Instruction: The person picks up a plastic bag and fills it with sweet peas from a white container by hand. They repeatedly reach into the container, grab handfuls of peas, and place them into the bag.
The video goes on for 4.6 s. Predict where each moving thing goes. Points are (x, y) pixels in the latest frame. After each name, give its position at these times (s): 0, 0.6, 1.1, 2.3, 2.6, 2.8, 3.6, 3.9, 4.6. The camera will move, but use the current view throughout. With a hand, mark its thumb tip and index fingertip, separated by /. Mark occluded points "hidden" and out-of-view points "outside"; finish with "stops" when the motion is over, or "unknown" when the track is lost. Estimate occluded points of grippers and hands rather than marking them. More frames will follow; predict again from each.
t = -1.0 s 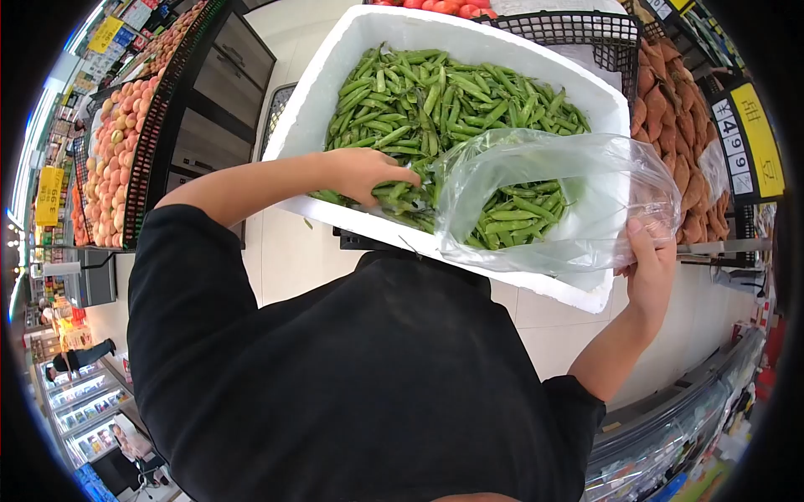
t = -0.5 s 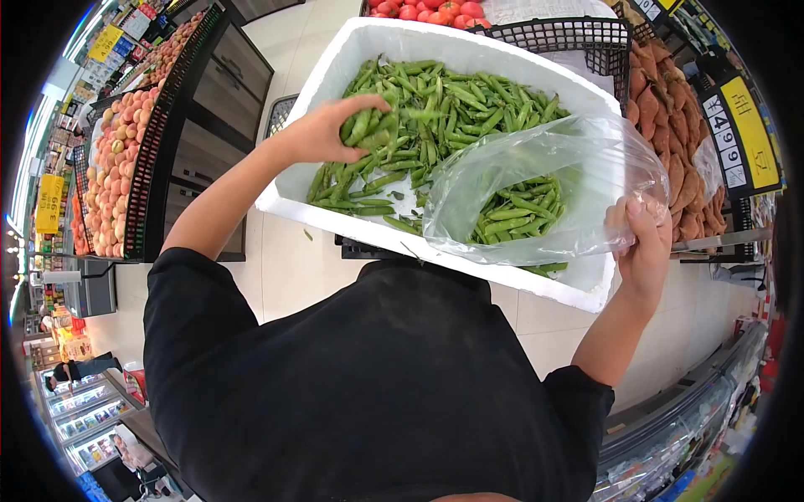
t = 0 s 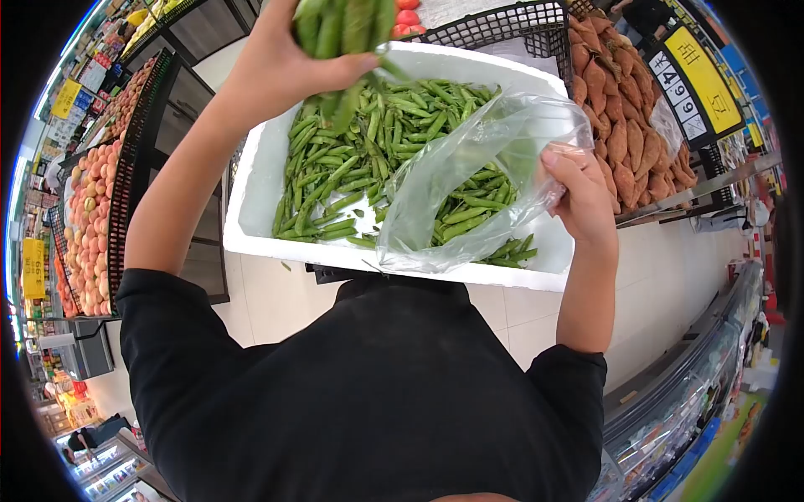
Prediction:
clear plastic bag: (480, 182) (509, 192) (502, 190) (489, 188) stops
large handful of green pea pods: (343, 30) (514, 142) (495, 184) hidden hidden hidden hidden hidden hidden
left hand: (365, 51)/outside (493, 175)/(526, 120) (466, 208)/(498, 212) (354, 155)/(377, 124) (348, 150)/(373, 117) (345, 154)/(370, 125) (345, 163)/(369, 141) (345, 160)/(371, 137) (349, 62)/(355, 36)
right hand: (547, 148)/(555, 180) (612, 154)/(613, 186) (597, 131)/(601, 171) (610, 180)/(609, 214) (606, 173)/(603, 205) (601, 176)/(600, 205) (599, 170)/(598, 203) stops

